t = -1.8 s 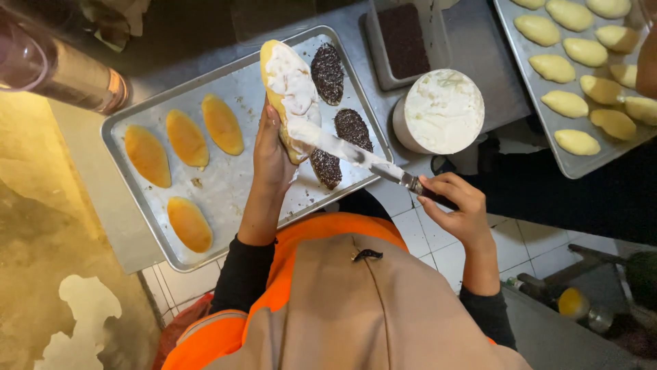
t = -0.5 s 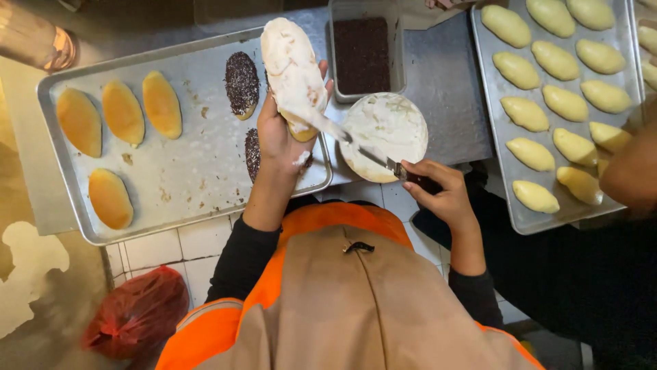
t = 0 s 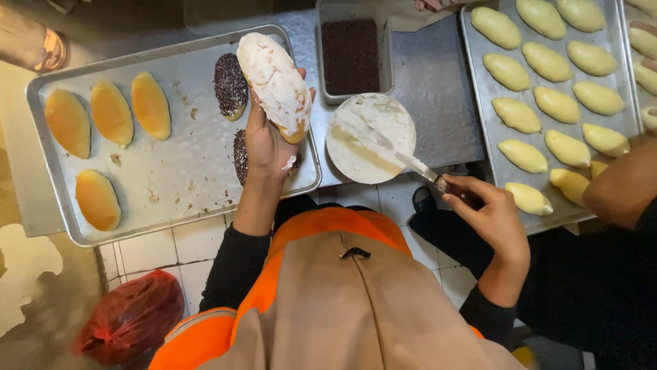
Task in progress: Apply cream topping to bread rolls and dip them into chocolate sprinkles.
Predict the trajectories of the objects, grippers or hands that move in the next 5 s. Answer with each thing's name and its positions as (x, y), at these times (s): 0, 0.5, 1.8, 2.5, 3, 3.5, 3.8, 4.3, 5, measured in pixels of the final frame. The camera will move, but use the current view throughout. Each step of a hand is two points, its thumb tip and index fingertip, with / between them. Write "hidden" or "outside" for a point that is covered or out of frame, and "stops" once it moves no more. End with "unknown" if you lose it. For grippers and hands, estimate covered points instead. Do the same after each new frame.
oval bread roll with topping: (275, 85) (286, 100) (324, 115) (351, 44) (342, 63) (352, 45) (353, 68) (351, 60) (341, 47)
wooden-handled icing spatula: (411, 162) (371, 143) (416, 176) stops
left hand: (256, 90)/(268, 60) (269, 107)/(265, 81) (309, 123)/(312, 90) (174, 140)/(177, 117) (127, 159)/(131, 140) (126, 164)/(132, 146) (127, 165)/(132, 147) (131, 160)/(135, 143) (135, 165)/(138, 149)
right hand: (448, 200)/(447, 177) (396, 185)/(400, 170) (354, 134)/(343, 122) (359, 60)/(361, 26) (347, 69)/(342, 48) (349, 70)/(352, 30) (351, 69)/(351, 52) (361, 60)/(352, 48) (341, 64)/(338, 45)

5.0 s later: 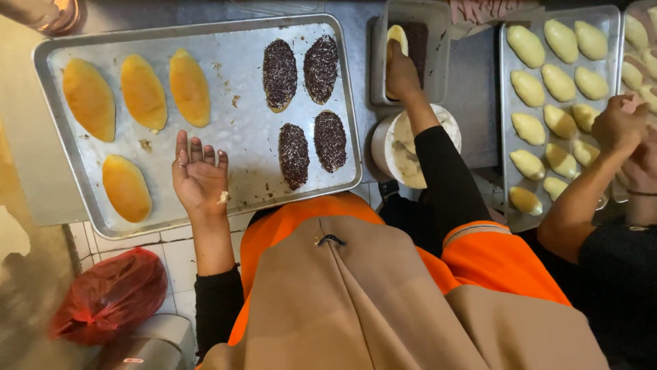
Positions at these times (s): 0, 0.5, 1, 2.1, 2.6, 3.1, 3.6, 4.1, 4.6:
oval bread roll with topping: (396, 46) (399, 58) (446, 44) (460, 30) (284, 111) (268, 146) (259, 149) (269, 155) (269, 155)
plain golden bread roll: (126, 188) (126, 188) (126, 188) (156, 178) (164, 166) (162, 156) (191, 137) (208, 137) (282, 114)
left hand: (183, 153)/(182, 134) (175, 160)/(173, 143) (89, 197)/(82, 185) (155, 180)/(149, 193) (174, 169)/(156, 163) (152, 160)/(153, 140) (179, 137)/(180, 115) (192, 142)/(194, 122) (187, 101)/(214, 69)
right hand: (393, 64)/(392, 43) (396, 71)/(400, 45) (462, 53)/(449, 38) (477, 41)/(481, 38) (301, 121)/(293, 107) (286, 156)/(281, 140) (277, 156)/(264, 133) (286, 139)/(284, 123) (291, 126)/(286, 99)

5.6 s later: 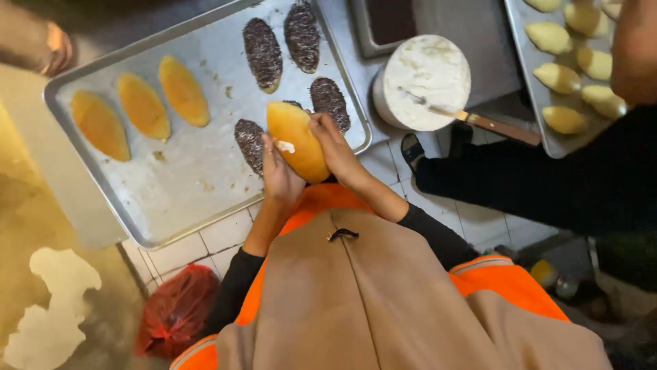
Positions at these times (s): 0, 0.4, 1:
wooden-handled icing spatula: (465, 116) (466, 131) (510, 145)
plain golden bread roll: (298, 141) (363, 153) (369, 131)
left hand: (263, 138)/(288, 116) (337, 136)/(372, 132) (351, 130)/(371, 110)
right hand: (314, 122)/(304, 120) (458, 160)/(475, 119) (525, 163)/(525, 159)

